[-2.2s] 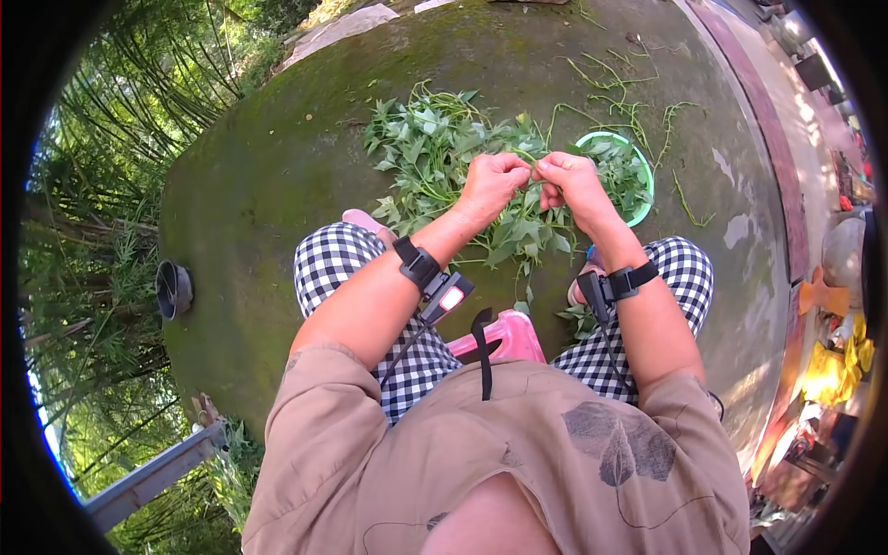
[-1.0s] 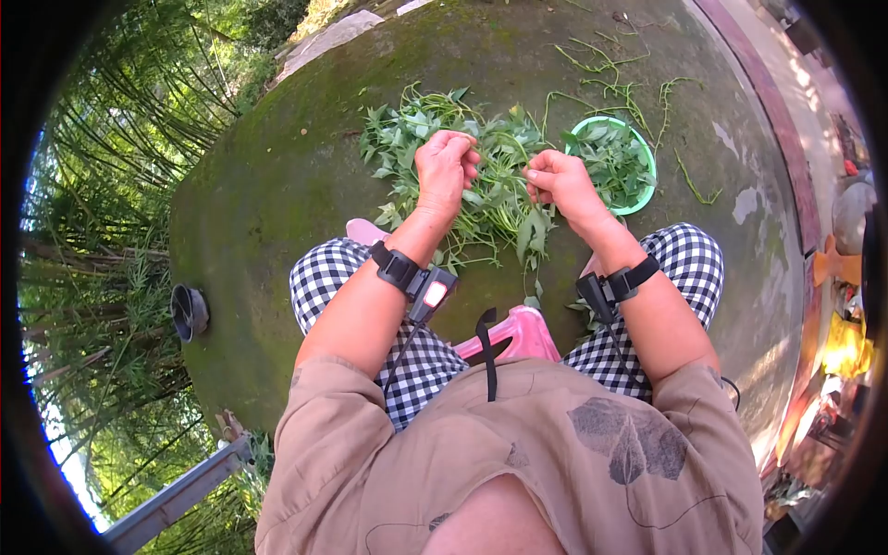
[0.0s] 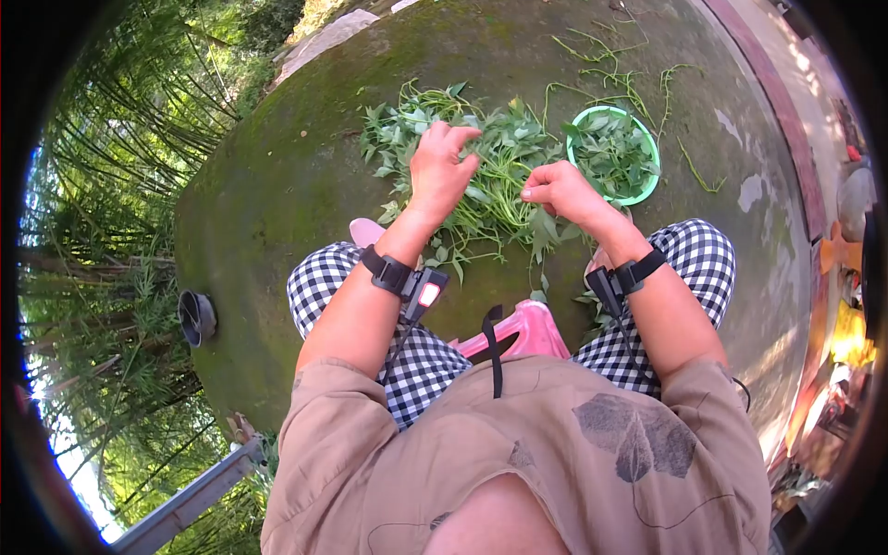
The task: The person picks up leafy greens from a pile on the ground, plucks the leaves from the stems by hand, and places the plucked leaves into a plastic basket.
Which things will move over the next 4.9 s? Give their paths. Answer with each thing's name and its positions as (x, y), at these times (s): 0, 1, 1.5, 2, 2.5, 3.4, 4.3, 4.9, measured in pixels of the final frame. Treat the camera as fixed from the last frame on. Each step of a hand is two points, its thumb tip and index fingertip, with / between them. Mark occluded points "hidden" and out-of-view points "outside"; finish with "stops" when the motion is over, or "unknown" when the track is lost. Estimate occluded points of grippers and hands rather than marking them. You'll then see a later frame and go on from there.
leafy green vine: (541, 215) (530, 214) (547, 218) (544, 217) (530, 216) (591, 220) (552, 185) (582, 207)
short green stem piece: hidden hidden hidden hidden hidden hidden (476, 263) (528, 257)
left hand: (470, 155)/(472, 136) (501, 171)/(500, 175) (424, 117)/(430, 116) (513, 181)/(514, 179) (517, 191)/(516, 195) (444, 231)/(437, 213) (471, 275)/(469, 276) (528, 245)/(526, 248)
right hand: (523, 197)/(527, 200) (519, 198)/(524, 199) (536, 200)/(543, 200) (535, 201)/(538, 199) (525, 200)/(529, 196) (580, 171)/(582, 173) (571, 155)/(571, 158) (583, 168)/(585, 172)

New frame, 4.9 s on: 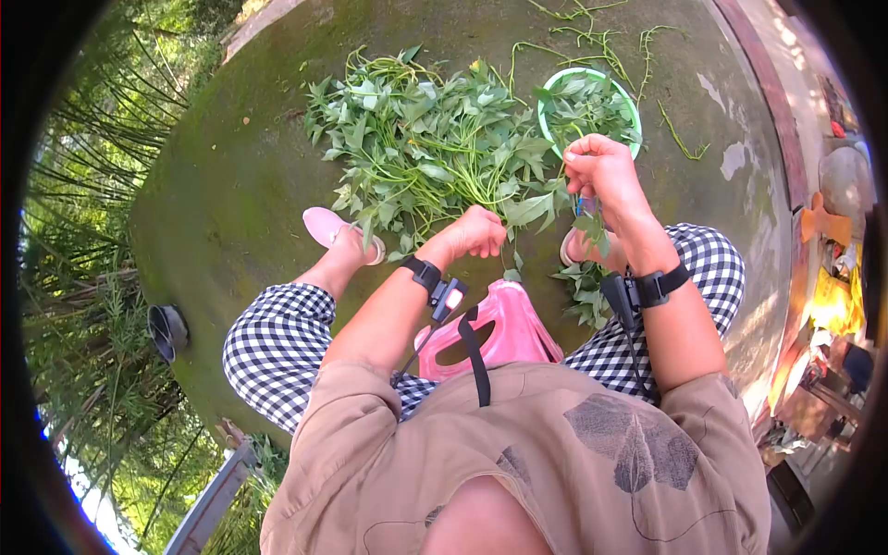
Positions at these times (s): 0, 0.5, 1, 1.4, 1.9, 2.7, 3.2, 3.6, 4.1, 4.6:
leafy green vine: (566, 201) (580, 214) (584, 225) (577, 186) (516, 152) (528, 199) (543, 215) (507, 196) (531, 210) (526, 215)
short green stem piece: (501, 250) (554, 201) (629, 122) hidden hidden hidden hidden hidden hidden hidden
left hand: (500, 236)/(498, 240) (553, 190)/(551, 188) (630, 112)/(613, 83) (441, 157)/(441, 150) (452, 131)/(517, 154) (488, 148)/(537, 177) (496, 153)/(549, 176) (501, 173)/(528, 186) (448, 150)/(451, 133) (486, 177)/(481, 181)
right hand: (567, 154)/(570, 158) (593, 175)/(591, 165) (594, 193)/(585, 190) (608, 137)/(590, 140) (552, 117)/(528, 122) (540, 132)/(500, 138) (518, 170)/(499, 188) (522, 139)/(502, 154) (516, 157)/(515, 166) (505, 165)/(516, 173)

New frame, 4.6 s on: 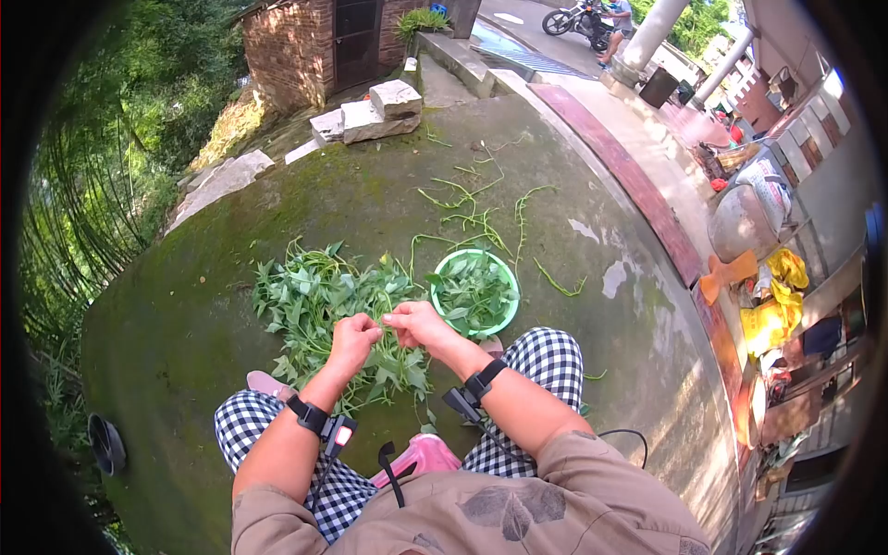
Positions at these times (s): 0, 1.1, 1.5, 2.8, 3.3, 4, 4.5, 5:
leafy green vine: (402, 350) (390, 359) (391, 360) (400, 361) (413, 352) (425, 337) (398, 362) (399, 365)
left hand: (377, 330)/(375, 333) (374, 338)/(370, 338) (369, 332)/(371, 340) (337, 306)/(342, 308) (314, 289)/(319, 290) (349, 312)/(354, 315) (352, 320)/(355, 320) (378, 353)/(374, 351)
right hand: (385, 319)/(392, 324) (381, 340)/(388, 339) (378, 337)/(385, 336) (380, 340)/(385, 339) (406, 329)/(408, 325) (411, 304)/(407, 302) (384, 342)/(379, 345) (388, 348)/(391, 346)

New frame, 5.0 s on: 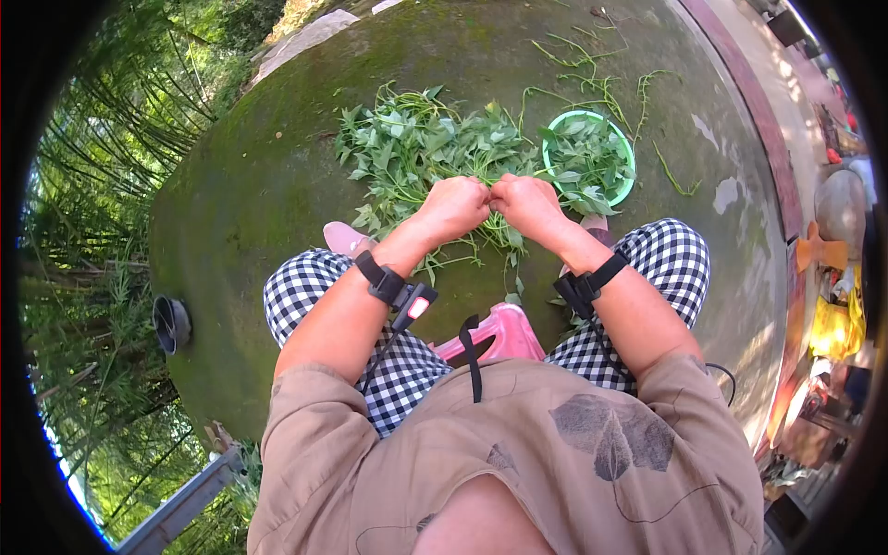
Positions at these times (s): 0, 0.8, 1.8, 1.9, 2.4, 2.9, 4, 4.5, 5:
left hand: (481, 207)/(476, 204) (479, 191)/(473, 193) (486, 185)/(487, 184) (487, 186)/(486, 188) (486, 188)/(487, 190) (486, 193)/(483, 192) (479, 196)/(478, 201) (478, 191)/(479, 198) (470, 194)/(472, 199)

